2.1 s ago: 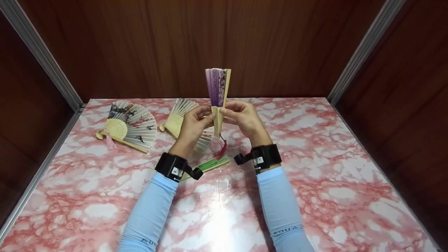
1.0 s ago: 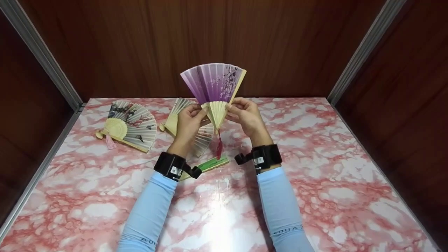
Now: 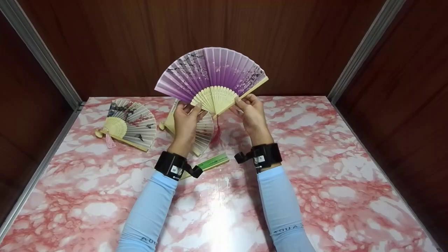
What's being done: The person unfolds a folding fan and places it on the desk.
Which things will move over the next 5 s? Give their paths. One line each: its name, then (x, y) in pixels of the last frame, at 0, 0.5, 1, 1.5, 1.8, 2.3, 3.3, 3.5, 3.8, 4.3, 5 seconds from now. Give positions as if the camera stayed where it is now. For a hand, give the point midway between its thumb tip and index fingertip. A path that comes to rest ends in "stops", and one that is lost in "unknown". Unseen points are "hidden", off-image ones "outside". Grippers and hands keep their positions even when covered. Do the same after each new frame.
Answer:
purple folding fan: (213, 79) (208, 73) (211, 67) (220, 63) (221, 60) (207, 63) (254, 110) (256, 116) (256, 118) (254, 119) (246, 122)
left hand: (201, 98) (190, 97) (203, 96) (213, 86) (210, 86) (195, 86) (231, 110) (232, 116) (231, 118) (232, 118) (231, 103)
right hand: (240, 95) (237, 93) (240, 91) (243, 89) (238, 93) (243, 105) (279, 138) (280, 141) (276, 145) (274, 143) (276, 141)

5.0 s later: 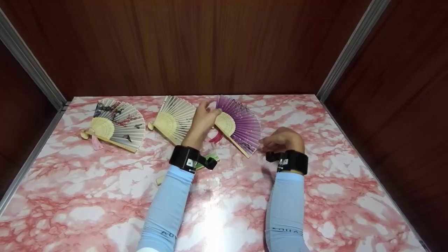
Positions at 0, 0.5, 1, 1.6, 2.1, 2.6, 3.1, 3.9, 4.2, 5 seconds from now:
green folding fan: (199, 166) (199, 166) (199, 166) (197, 167) (199, 164) (208, 142) (203, 117) (203, 102) (201, 102) (199, 97)
left hand: (221, 102) (208, 100) (197, 144) (195, 164) (201, 162) (220, 137) (220, 107) (217, 108) (214, 106) (210, 104)
right hand: (266, 140) (260, 101) (219, 124) (215, 156) (221, 149) (225, 116) (219, 99) (221, 99) (216, 105) (215, 104)

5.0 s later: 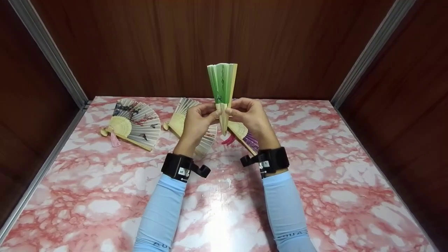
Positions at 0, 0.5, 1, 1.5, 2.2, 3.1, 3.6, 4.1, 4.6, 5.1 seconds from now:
green folding fan: (223, 96) (222, 91) (220, 86) (221, 83) (217, 73) (216, 69) (216, 69) (232, 72) (287, 81) (305, 104)
left hand: (225, 106) (217, 105) (211, 102) (210, 104) (201, 95) (214, 98) (205, 92) (220, 89) (273, 93) (289, 109)
right hand: (230, 106) (235, 104) (240, 100) (242, 98) (246, 93) (246, 93) (228, 100) (237, 95) (290, 97) (308, 114)

